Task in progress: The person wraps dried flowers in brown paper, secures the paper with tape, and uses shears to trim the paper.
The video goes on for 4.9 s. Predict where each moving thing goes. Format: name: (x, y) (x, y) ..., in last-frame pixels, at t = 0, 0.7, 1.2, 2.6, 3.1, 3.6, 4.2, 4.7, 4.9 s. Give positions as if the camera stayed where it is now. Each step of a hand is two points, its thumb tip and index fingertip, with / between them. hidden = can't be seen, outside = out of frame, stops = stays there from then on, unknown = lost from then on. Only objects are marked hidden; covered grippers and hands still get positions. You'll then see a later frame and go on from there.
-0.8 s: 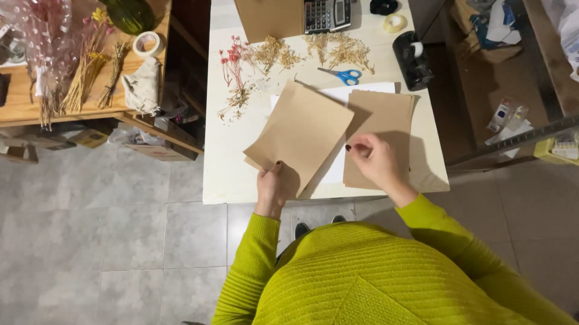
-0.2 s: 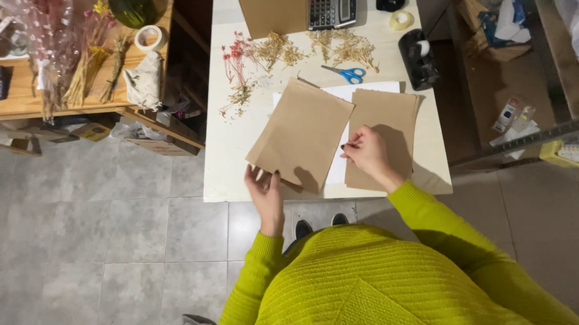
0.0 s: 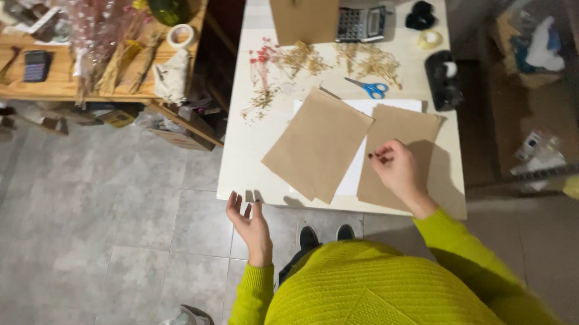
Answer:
pink flower on a stick: hidden hidden hidden (108, 101) (108, 101) (28, 164) outside outside outside
left hand: (258, 201)/(235, 191) (145, 263)/(120, 260) (33, 262)/(6, 257) (3, 235)/outside outside (28, 237)/(25, 232) outside outside outside
right hand: (371, 158)/(379, 155) (239, 200)/(239, 195) (118, 224)/(117, 219) (131, 185)/(134, 182) (149, 179)/(159, 177) (105, 192)/(112, 192) outside outside outside

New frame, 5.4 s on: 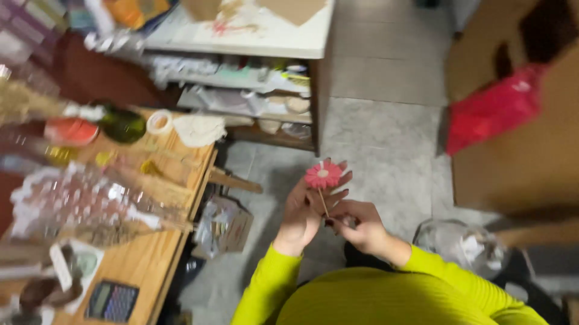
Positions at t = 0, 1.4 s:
pink flower on a stick: (323, 175) (401, 62)
left hand: (328, 204)/(326, 162) (403, 98)/(391, 63)
right hand: (334, 222)/(331, 218) (456, 89)/(484, 97)

